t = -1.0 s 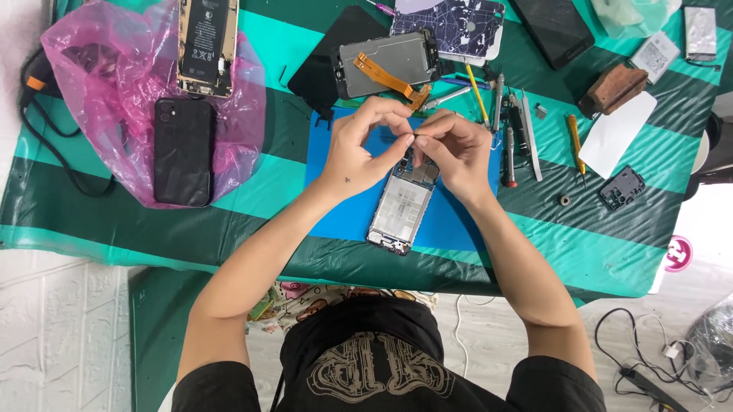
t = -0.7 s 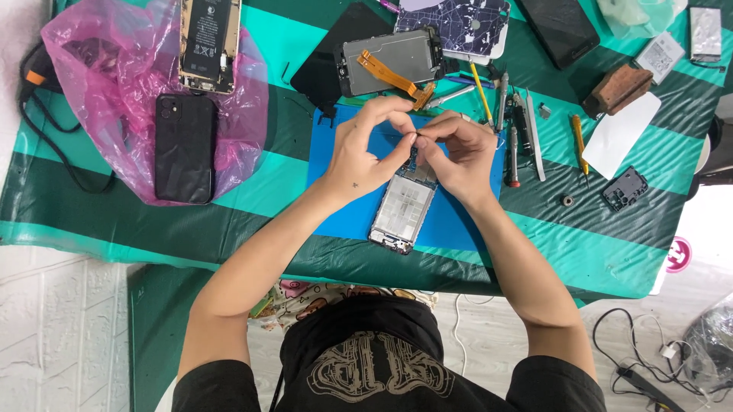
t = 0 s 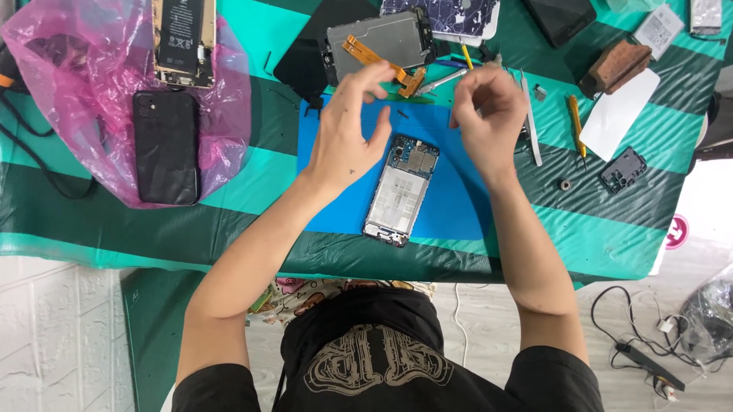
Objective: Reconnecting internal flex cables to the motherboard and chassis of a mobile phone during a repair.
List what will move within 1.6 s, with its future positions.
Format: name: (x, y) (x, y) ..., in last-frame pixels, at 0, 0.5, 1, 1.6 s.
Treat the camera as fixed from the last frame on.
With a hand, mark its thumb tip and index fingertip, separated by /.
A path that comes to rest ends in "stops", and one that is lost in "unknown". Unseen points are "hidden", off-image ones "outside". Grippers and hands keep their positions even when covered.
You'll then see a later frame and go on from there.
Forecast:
tiny black phone component: (454, 120) (453, 90) stops
left hand: (388, 107)/(386, 68) (388, 107)/(392, 72) (372, 96)/(377, 96) (369, 87)/(375, 78)
right hand: (460, 80)/(460, 94) (459, 86)/(461, 88) (465, 79)/(470, 81) (493, 58)/(501, 74)

